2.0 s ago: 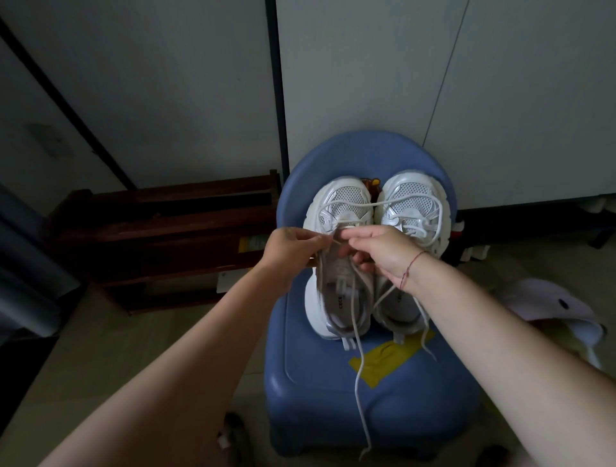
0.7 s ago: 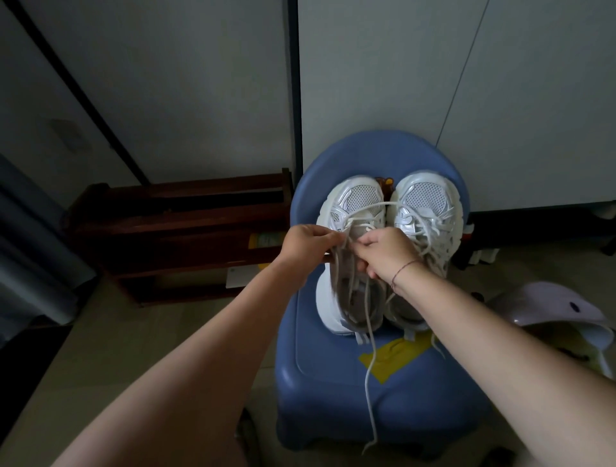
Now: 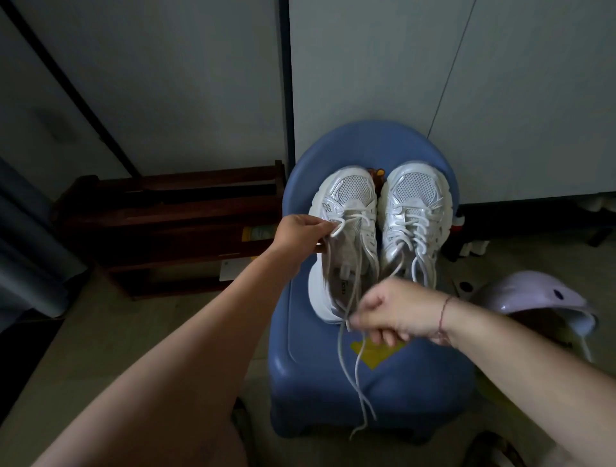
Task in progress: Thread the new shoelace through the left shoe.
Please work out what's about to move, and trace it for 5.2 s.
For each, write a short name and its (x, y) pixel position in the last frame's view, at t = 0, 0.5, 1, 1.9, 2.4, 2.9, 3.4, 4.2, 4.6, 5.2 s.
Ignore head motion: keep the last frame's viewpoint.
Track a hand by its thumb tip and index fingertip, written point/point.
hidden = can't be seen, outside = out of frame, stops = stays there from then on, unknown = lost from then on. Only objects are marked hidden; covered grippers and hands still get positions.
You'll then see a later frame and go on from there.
white shoelace: (354, 289) (344, 286) (341, 282) (378, 258) (383, 225) (381, 225) (369, 256) (367, 228) (369, 238) (372, 248)
left hand: (337, 223)/(334, 231) (337, 224)/(334, 231) (336, 226)/(334, 233) (377, 218)/(386, 240) (381, 239)/(391, 261) (361, 223)/(373, 243) (370, 215)/(374, 230) (358, 229)/(366, 234) (353, 239)/(366, 231) (364, 231)/(369, 237)
right hand: (349, 322)/(357, 333) (335, 240)/(335, 252) (334, 322)/(343, 330) (403, 231)/(400, 235) (449, 198)/(451, 187) (435, 207)/(436, 212) (375, 219)/(373, 219) (377, 229)/(381, 232) (376, 228)/(375, 229) (378, 227)/(370, 228)

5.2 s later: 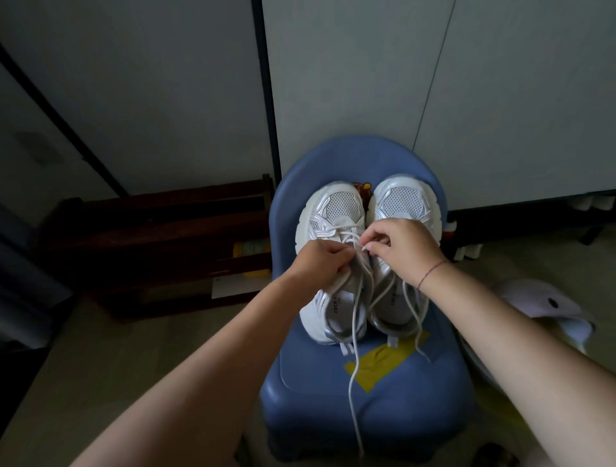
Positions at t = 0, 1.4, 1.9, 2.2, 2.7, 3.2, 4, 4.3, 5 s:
white shoelace: (362, 265) (354, 290) (355, 289) (354, 301) (356, 301) (357, 305) (374, 288) (383, 306) (373, 285)
left hand: (353, 248)/(358, 254) (331, 336)/(334, 339) (361, 255)/(356, 265) (362, 285)/(362, 290) (362, 256)/(353, 256) (366, 276)/(361, 283) (388, 321)/(385, 326) (388, 309)/(372, 326) (351, 244)/(364, 270)
right hand: (366, 243)/(359, 245) (366, 260)/(372, 256) (367, 258)/(371, 256) (365, 258)/(373, 257) (366, 259)/(376, 256) (367, 259)/(375, 255) (369, 253)/(379, 254) (373, 285)/(371, 291) (402, 278)/(395, 285)

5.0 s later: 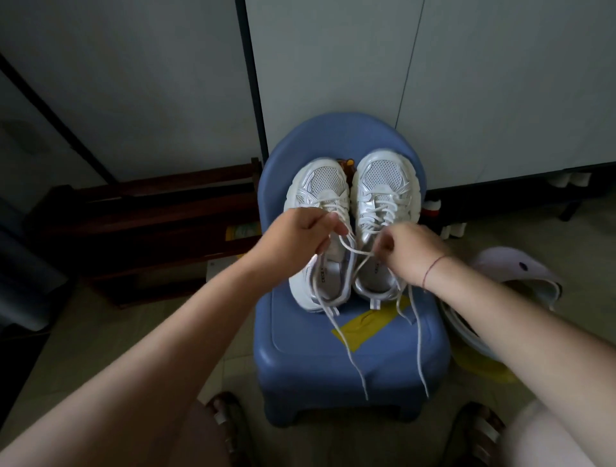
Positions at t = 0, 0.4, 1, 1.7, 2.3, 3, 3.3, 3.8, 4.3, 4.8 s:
white shoelace: (354, 250) (341, 216) (338, 214) (330, 208) (327, 210) (325, 205) (330, 198) (330, 196) (318, 239) (322, 216)
left hand: (332, 211)/(344, 235) (308, 204)/(315, 224) (311, 205)/(319, 224) (294, 201)/(297, 205) (318, 216)/(313, 219) (312, 218)/(307, 222) (324, 222)/(312, 224) (308, 226)/(302, 223) stops
right hand: (382, 245)/(376, 251) (365, 188)/(357, 193) (362, 182)/(361, 189) (353, 194)/(345, 201) (338, 225)/(330, 233) (324, 228)/(316, 225) (317, 229)/(317, 224) (316, 227)/(315, 232) (325, 273)/(327, 278) (309, 231)/(316, 241)

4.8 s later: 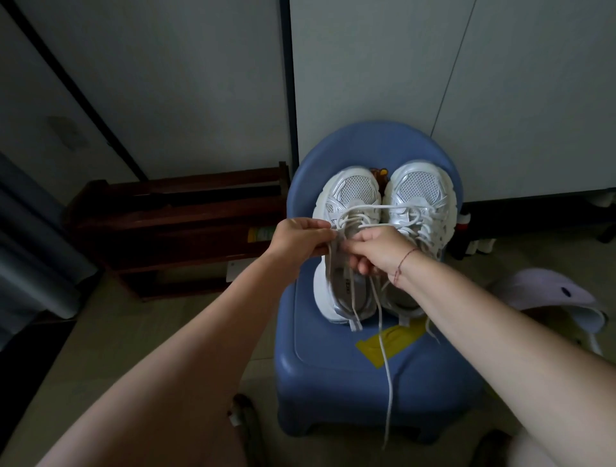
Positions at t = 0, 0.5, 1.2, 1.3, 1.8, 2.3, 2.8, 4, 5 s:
white shoelace: (354, 226) (349, 272) (348, 273) (351, 287) (350, 288) (383, 274) (380, 232) (364, 226) (359, 220)
left hand: (335, 235)/(330, 230) (335, 235)/(333, 231) (337, 235)/(335, 231) (337, 236)/(333, 230) (337, 235)/(333, 230) (385, 236)/(369, 258) (356, 199)/(356, 205) (342, 221)/(351, 239) (332, 225)/(343, 212)
right hand: (339, 241)/(347, 252) (340, 317)/(353, 329) (345, 255)/(353, 258) (344, 281)/(350, 283) (349, 333)/(355, 338) (375, 253)/(378, 267) (396, 220)/(401, 245) (380, 239)/(366, 255) (371, 237)/(352, 237)

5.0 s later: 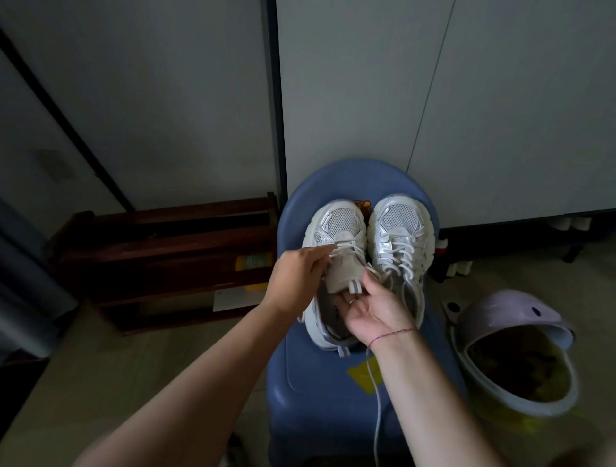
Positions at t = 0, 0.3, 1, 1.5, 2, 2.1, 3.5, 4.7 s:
left hand: (321, 255)/(332, 242) (331, 257)/(332, 257) (339, 255)/(338, 259) (338, 257)/(338, 253) (337, 252)/(336, 280) (341, 269)/(352, 296) (348, 260)/(364, 270) (347, 262)/(357, 273)
right hand: (358, 266)/(340, 266) (360, 265)/(342, 267) (356, 269)/(339, 271) (357, 266)/(342, 268) (358, 269)/(341, 284) (368, 273)/(352, 294) (364, 253)/(368, 255) (364, 260)/(371, 261)

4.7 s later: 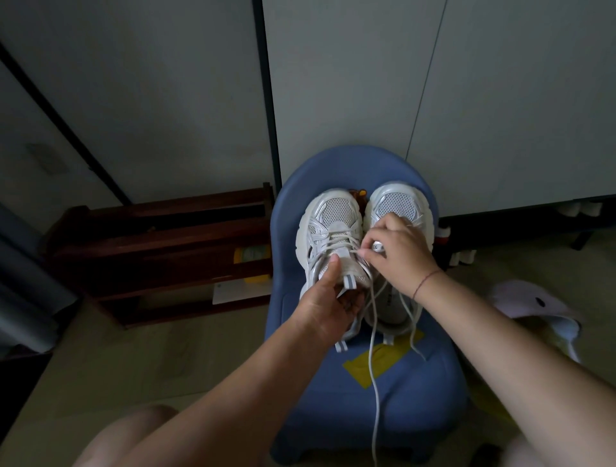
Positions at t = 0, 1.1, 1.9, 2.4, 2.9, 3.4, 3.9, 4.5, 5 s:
white shoelace: (346, 247) (372, 255) (363, 240) (358, 249) (347, 247) stops
left hand: (341, 254)/(352, 265) (385, 244)/(392, 276) (338, 231)/(348, 251) (348, 252)/(352, 274) (329, 248)/(353, 265) (329, 250)/(353, 266) (327, 251)/(350, 267) (329, 248)/(351, 267) (331, 248)/(352, 265)
right hand: (359, 252)/(366, 253) (382, 248)/(365, 255) (385, 227)/(385, 228) (366, 237)/(364, 238) (356, 252)/(354, 250) (360, 245)/(357, 248) (353, 246)/(349, 247) stops

